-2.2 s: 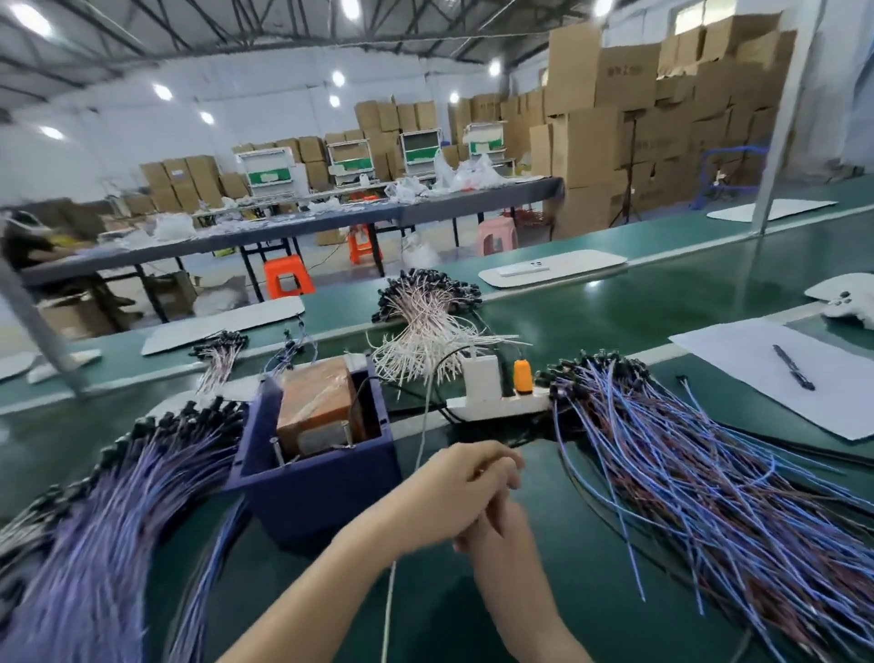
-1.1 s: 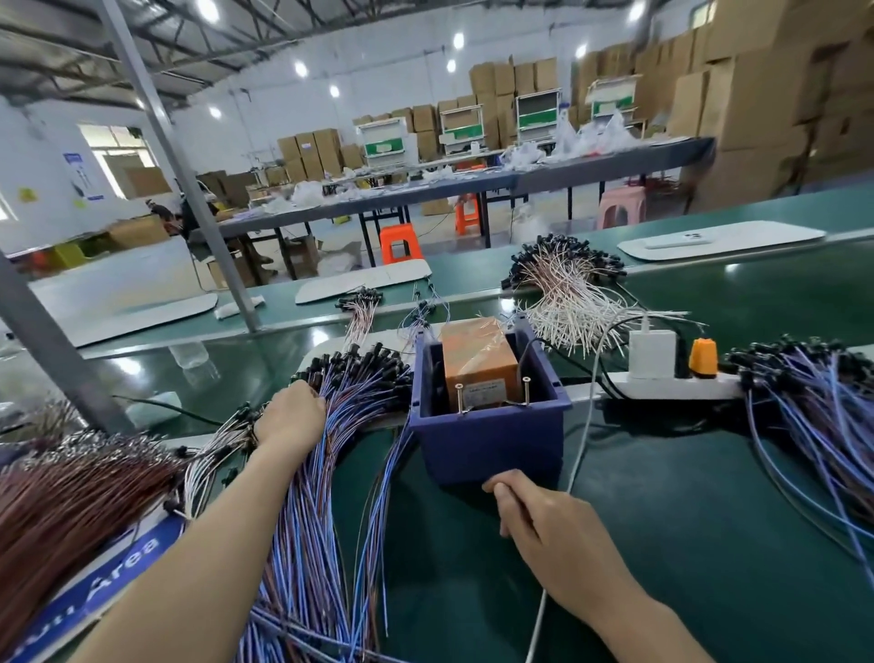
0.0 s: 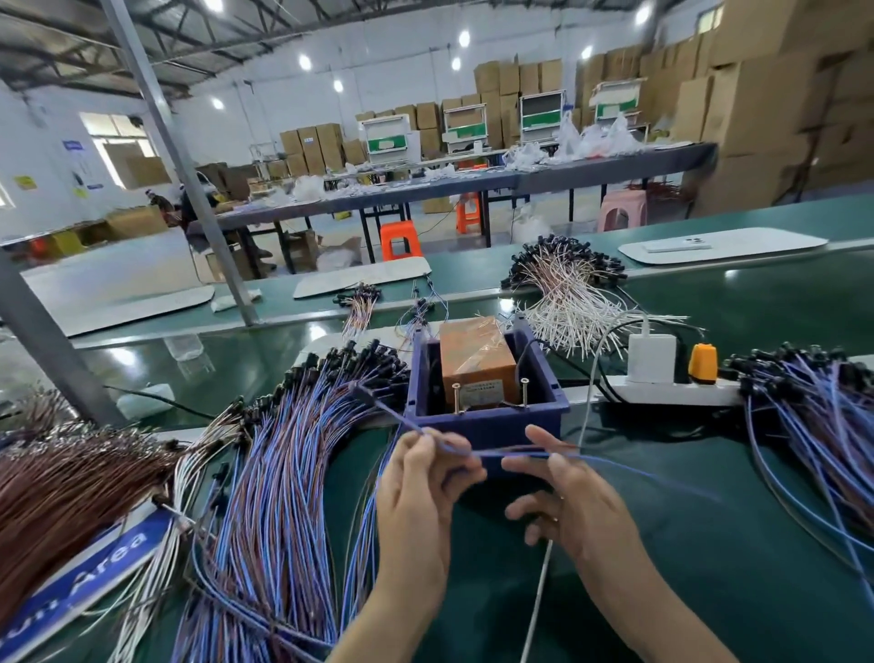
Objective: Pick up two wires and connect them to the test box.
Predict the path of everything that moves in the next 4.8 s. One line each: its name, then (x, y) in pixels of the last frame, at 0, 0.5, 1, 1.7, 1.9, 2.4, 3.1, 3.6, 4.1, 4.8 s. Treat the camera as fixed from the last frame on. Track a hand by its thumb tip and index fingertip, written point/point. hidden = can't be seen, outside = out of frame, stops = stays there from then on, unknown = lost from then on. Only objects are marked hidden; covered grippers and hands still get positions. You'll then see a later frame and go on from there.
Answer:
blue and brown wire with small lamp: (508, 452) (514, 526) (491, 518) (484, 551) (485, 552) (476, 546) (481, 501) (466, 520) (474, 516) (474, 524)
left hand: (432, 436)/(455, 445) (430, 460)/(444, 462) (415, 469)/(429, 467) (437, 467)/(452, 464) (439, 462)/(455, 475) (442, 452)/(454, 462) (425, 447)/(449, 449) (410, 437)/(432, 452) (422, 431)/(438, 448) (425, 437)/(439, 450)
right hand: (546, 456)/(522, 431) (543, 458)/(539, 507) (540, 468)/(510, 456) (506, 481)/(486, 497) (500, 487)/(481, 498) (498, 479)/(475, 488) (603, 450)/(580, 429) (539, 454)/(506, 474) (547, 450)/(510, 459) (543, 451)/(509, 461)

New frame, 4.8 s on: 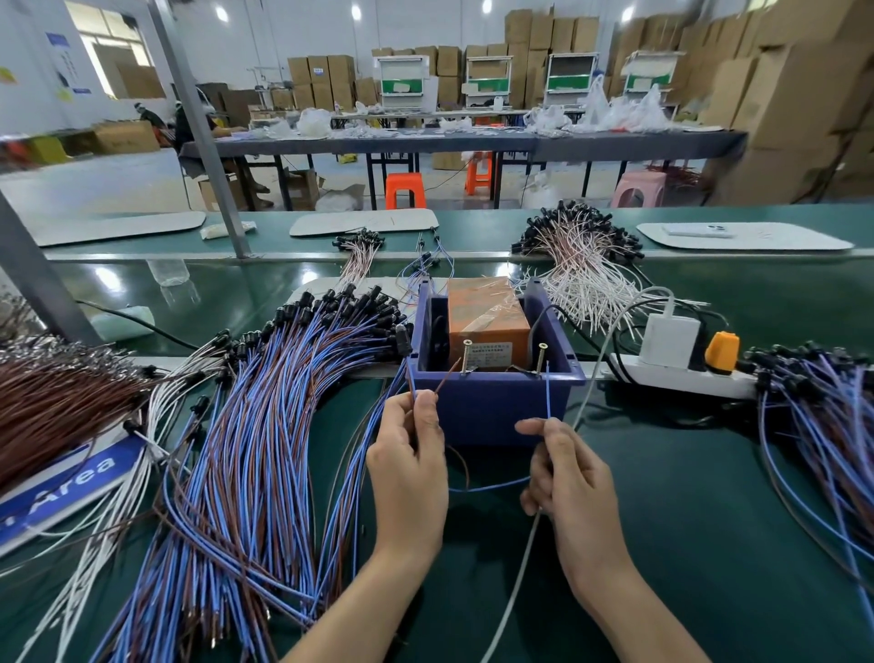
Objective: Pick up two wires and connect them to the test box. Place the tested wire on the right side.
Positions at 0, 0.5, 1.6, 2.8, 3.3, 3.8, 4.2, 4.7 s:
blue and brown wire with small lamp: (470, 489) (470, 492) (469, 495) (689, 448) outside hidden hidden hidden
left hand: (428, 393)/(440, 409) (430, 395)/(441, 412) (432, 396)/(444, 414) (713, 334)/(742, 360) outside (802, 450)/(782, 486) (427, 425)/(414, 456) (239, 351)/(229, 370)
right hand: (552, 422)/(514, 428) (548, 425)/(509, 429) (542, 426)/(507, 437) (754, 453)/(733, 436) outside (767, 492)/(735, 474) (480, 458)/(460, 468) (473, 462)/(455, 468)

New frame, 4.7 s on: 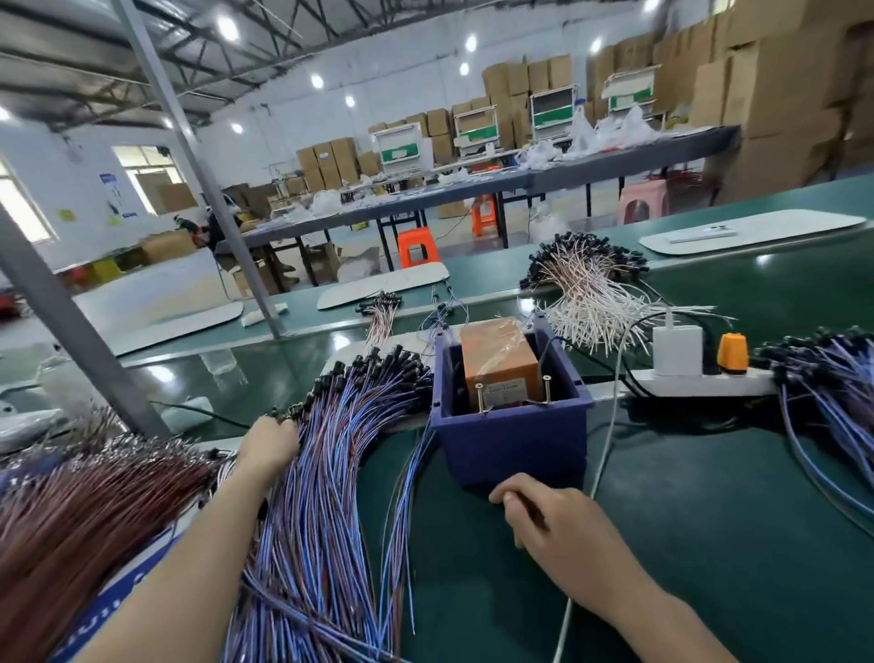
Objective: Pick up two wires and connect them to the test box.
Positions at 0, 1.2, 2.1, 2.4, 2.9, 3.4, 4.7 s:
blue and brown wire with small lamp: hidden (245, 182) (534, 527) (521, 545) (504, 535) (488, 540) (489, 525)
left hand: (287, 424)/(280, 443) (171, 115)/(192, 126) (490, 447)/(507, 453) (471, 455)/(486, 444) (442, 440)/(466, 432) (439, 443)/(456, 442) (459, 438)/(456, 480)
right hand: (504, 496)/(489, 504) (514, 470)/(487, 481) (604, 449)/(576, 449) (545, 477)/(526, 472) (550, 484)/(542, 478) (503, 478)/(490, 492) (568, 448)/(558, 477)

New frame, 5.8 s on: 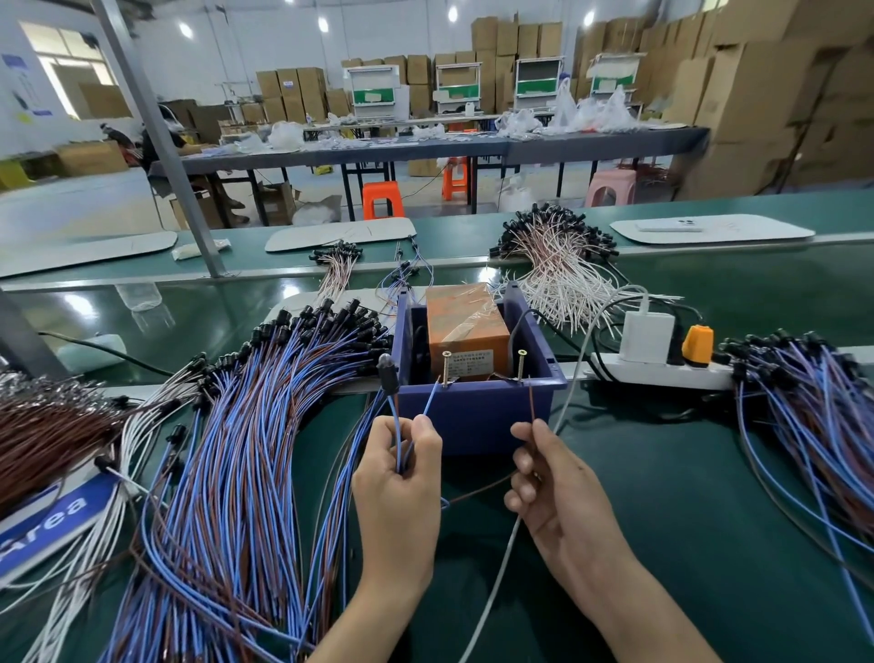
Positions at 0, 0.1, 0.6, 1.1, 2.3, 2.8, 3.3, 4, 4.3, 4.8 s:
blue and brown wire with small lamp: (448, 503) (447, 503) (446, 504) (446, 506) (447, 507) (449, 509) (449, 508) (448, 509) (457, 521) (475, 553)
left hand: (422, 417)/(425, 454) (422, 417)/(425, 452) (424, 417)/(428, 452) (427, 418)/(428, 451) (428, 419)/(430, 458) (431, 419)/(431, 458) (434, 419)/(439, 454) (434, 417)/(438, 451) (452, 417)/(450, 459) (490, 442)/(505, 455)
right hand: (531, 422)/(503, 430) (529, 421)/(500, 424) (528, 424)/(497, 426) (527, 424)/(497, 427) (524, 424)/(492, 426) (523, 423)/(491, 426) (521, 423)/(489, 425) (522, 423)/(490, 427) (524, 427)/(487, 426) (496, 446)/(471, 436)

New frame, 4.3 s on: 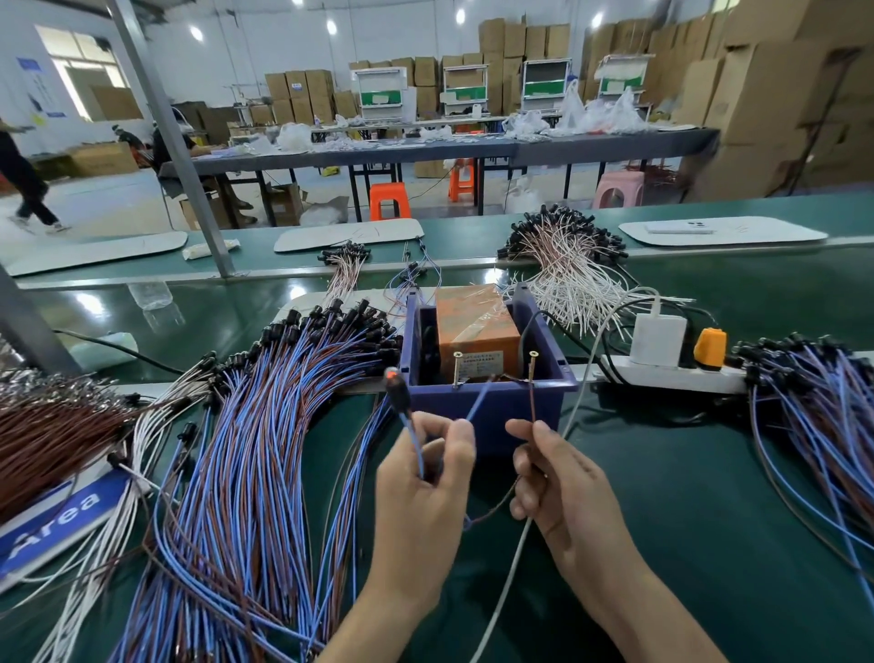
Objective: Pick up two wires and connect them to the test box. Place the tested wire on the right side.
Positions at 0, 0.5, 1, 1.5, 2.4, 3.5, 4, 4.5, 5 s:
blue and brown wire with small lamp: (468, 522) (486, 555) (511, 438) (842, 387) hidden hidden hidden hidden hidden
blue and brown wire with small lamp: hidden hidden hidden hidden hidden hidden (242, 306) (411, 233) (476, 539)
left hand: (464, 418)/(462, 460) (502, 443)/(517, 457) (413, 421)/(458, 432) (748, 293)/(778, 312) (465, 493)/(457, 521) (285, 363)/(292, 368) (224, 212)/(222, 222) (309, 162)/(347, 184) (392, 392)/(415, 384)
right hand: (536, 429)/(498, 427) (508, 447)/(482, 437) (695, 443)/(676, 432) outside (499, 490)/(477, 495) (478, 502)/(454, 506) (487, 494)/(462, 503) (547, 402)/(511, 365) (594, 412)/(540, 427)

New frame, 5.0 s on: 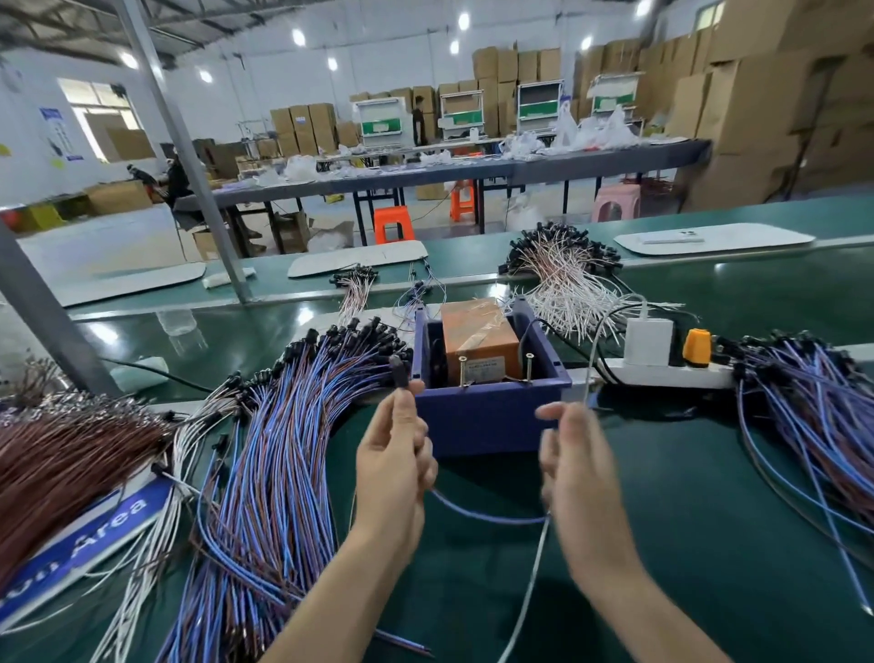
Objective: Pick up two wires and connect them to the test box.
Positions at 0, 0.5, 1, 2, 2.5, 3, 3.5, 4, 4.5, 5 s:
blue and brown wire with small lamp: (485, 517) (485, 556) (495, 559) (479, 534) (463, 496) (467, 485) (465, 490) (461, 499) (468, 511) (473, 514)
left hand: (406, 393)/(426, 385) (456, 437)/(450, 436) (464, 429)/(494, 421) (462, 428)/(477, 427) (445, 409)/(445, 438) (440, 412)/(443, 439) (441, 409)/(444, 439) (427, 415)/(425, 438) (435, 410)/(441, 428) (440, 411)/(448, 429)
right hand: (581, 400)/(536, 417) (494, 449)/(482, 451) (500, 447)/(489, 434) (507, 444)/(506, 425) (530, 425)/(519, 423) (537, 412)/(530, 408) (557, 408)/(553, 411) (551, 416)/(548, 399) (548, 420)/(542, 408) (546, 419)/(541, 406)

